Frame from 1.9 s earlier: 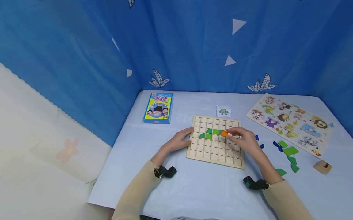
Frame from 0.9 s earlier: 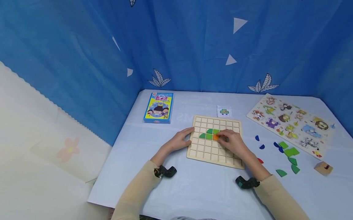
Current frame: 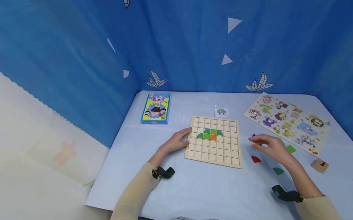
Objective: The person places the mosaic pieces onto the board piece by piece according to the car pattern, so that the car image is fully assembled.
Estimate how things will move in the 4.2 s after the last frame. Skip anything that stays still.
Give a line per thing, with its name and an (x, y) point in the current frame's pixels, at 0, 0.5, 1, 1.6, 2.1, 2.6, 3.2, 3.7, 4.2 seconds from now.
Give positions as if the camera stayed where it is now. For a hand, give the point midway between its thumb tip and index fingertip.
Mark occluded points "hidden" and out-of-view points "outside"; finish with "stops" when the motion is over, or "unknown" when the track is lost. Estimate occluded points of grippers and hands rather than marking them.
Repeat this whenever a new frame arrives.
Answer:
red quarter-circle tile: (255, 159) (256, 159) (248, 147) (240, 137) (221, 136) stops
right hand: (250, 144) (255, 161) (248, 149) (239, 138) (219, 137) (218, 138) (218, 138) (261, 132) (299, 155)

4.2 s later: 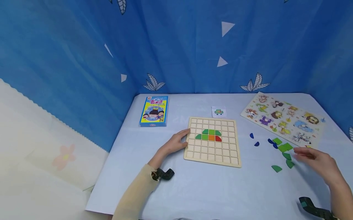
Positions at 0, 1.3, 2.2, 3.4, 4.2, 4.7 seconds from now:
dark green quarter-circle tile: (290, 164) hidden (266, 149) (253, 135) (224, 137) (224, 139)
dark green quarter-circle tile: (287, 156) (271, 145) (266, 141) stops
right hand: (296, 152) (275, 152) (270, 150) (254, 136) (224, 139) (224, 139)

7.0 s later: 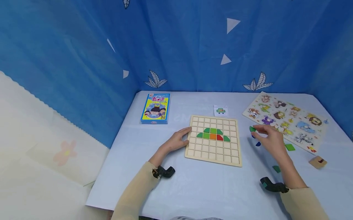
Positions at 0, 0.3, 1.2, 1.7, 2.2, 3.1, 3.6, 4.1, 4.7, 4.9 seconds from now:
dark green quarter-circle tile: (253, 129) (220, 130) (200, 140) stops
light green square tile: (281, 145) (281, 145) (281, 145) (281, 145) (281, 145) (280, 146) (279, 147) (253, 131) (207, 137) (206, 140)
right hand: (253, 130) (221, 132) (198, 142) (198, 141) (241, 131) (283, 148) (282, 149) (253, 132) (208, 139) (206, 142)

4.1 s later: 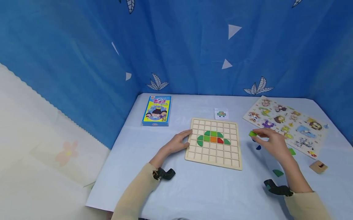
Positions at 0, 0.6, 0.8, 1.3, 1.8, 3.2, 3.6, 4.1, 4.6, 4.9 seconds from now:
light green square tile: (253, 134) (207, 140) (206, 143) stops
light green square tile: (278, 141) (278, 141) (278, 141) (278, 141) (278, 141) (276, 143) (275, 143) (244, 133) (214, 142) (213, 144)
right hand: (253, 135) (208, 142) (206, 144) (205, 145) (205, 145) (281, 144) (280, 143) (247, 134) (216, 143) (215, 145)

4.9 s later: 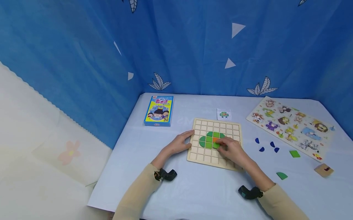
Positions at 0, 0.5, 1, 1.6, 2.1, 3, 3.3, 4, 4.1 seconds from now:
light green square tile: (295, 154) (295, 154) (295, 154) (295, 154) (295, 154) (286, 143) (255, 138) (222, 147) (222, 147)
right hand: (217, 147) (216, 148) (223, 145) (285, 144) (298, 154) (290, 143) (256, 138) (222, 148) (222, 148)

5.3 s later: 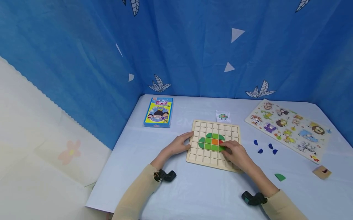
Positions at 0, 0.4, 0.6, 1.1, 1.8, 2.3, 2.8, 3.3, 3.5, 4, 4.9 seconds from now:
dark green quarter-circle tile: (280, 177) (280, 177) (280, 177) (279, 176) (265, 162) (263, 161) (262, 162) (259, 161) (251, 158) (249, 156) (229, 150)
right hand: (221, 150) (223, 151) (235, 151) (280, 176) (266, 166) (264, 163) (264, 164) (259, 164) (256, 160) (249, 158) (229, 152)

